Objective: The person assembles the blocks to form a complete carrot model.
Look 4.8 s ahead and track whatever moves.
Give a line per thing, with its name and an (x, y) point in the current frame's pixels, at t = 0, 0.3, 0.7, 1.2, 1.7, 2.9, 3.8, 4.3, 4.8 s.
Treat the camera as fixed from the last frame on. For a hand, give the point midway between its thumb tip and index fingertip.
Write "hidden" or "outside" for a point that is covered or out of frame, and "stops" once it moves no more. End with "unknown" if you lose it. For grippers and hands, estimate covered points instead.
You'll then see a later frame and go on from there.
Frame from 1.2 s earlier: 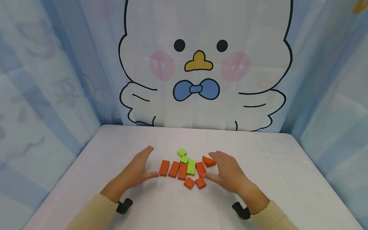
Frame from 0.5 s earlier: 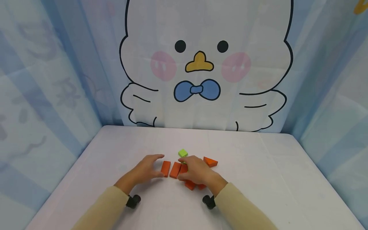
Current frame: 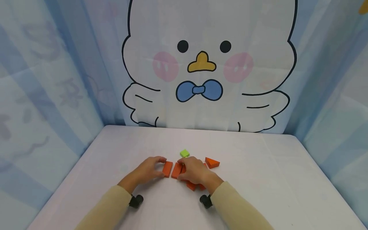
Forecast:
orange rectangular block: (167, 169) (168, 169) (165, 174) (161, 183) (157, 195) stops
orange rectangular block: (177, 171) (176, 171) (175, 174) (177, 186) (170, 197) (168, 198) stops
orange rectangular block: (184, 170) (184, 170) (184, 170) (184, 170) (184, 170) (184, 170) (185, 175) (180, 182) (178, 196)
left hand: (168, 166) (169, 166) (167, 171) (164, 180) (160, 192) stops
right hand: (178, 170) (177, 170) (177, 171) (178, 183) (171, 194) (181, 177) (185, 172) (179, 180) (177, 193)

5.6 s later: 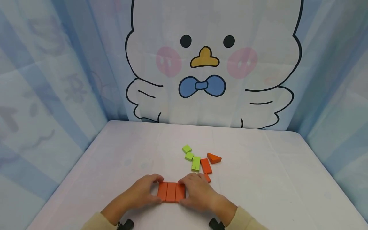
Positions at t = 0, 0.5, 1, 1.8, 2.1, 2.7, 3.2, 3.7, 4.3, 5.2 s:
green rectangular block: (195, 164) (195, 164) (195, 162) (193, 165) (191, 166) (186, 167) (176, 174) (173, 177) stops
right hand: (179, 190) (192, 166) (194, 162) (194, 164) (194, 166) (190, 165) (179, 171) (176, 174) (174, 176) (177, 179)

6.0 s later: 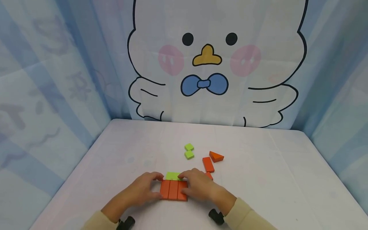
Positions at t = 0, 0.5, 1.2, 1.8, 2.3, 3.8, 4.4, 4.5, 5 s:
small green square block: (189, 155) (189, 155) (190, 154) (179, 156) (163, 162) (165, 170) stops
left hand: (165, 186) (173, 157) (190, 152) (179, 155) (164, 161) (165, 170) stops

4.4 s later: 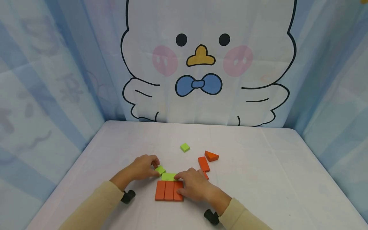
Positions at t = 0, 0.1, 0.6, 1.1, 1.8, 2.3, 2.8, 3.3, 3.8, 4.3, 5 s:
small green square block: (185, 148) (185, 148) (185, 148) (185, 148) (185, 148) (185, 148) (183, 148) (183, 151) (184, 156) (184, 158) (179, 166)
right hand: (176, 184) (176, 184) (176, 184) (176, 184) (175, 184) (184, 155) (185, 152) (185, 151) (186, 152) (184, 156) (179, 164)

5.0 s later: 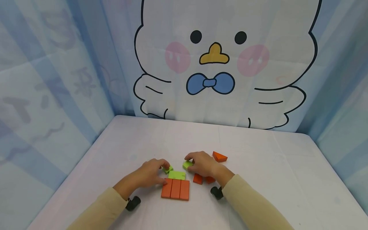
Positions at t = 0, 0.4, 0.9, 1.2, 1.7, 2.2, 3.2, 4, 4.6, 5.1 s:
small orange square block: (198, 179) (198, 179) (198, 179) (198, 179) (198, 179) (198, 179) (196, 182) (187, 187) (172, 200) (169, 203)
right hand: (187, 163) (187, 166) (188, 168) (188, 167) (197, 170) (201, 177) (198, 178) (190, 186) (175, 199) (172, 201)

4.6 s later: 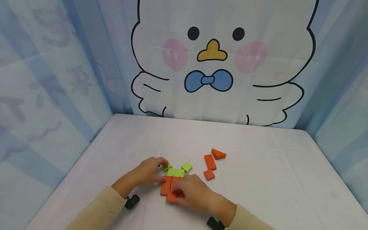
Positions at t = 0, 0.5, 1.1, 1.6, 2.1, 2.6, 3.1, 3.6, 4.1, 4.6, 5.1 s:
small orange square block: (209, 174) (209, 174) (209, 174) (209, 174) (209, 174) (209, 175) (208, 177) (208, 178) (205, 180) (190, 190) (182, 198)
right hand: (173, 196) (171, 198) (170, 198) (171, 196) (178, 187) (207, 175) (210, 176) (210, 176) (207, 179) (192, 187) (182, 197)

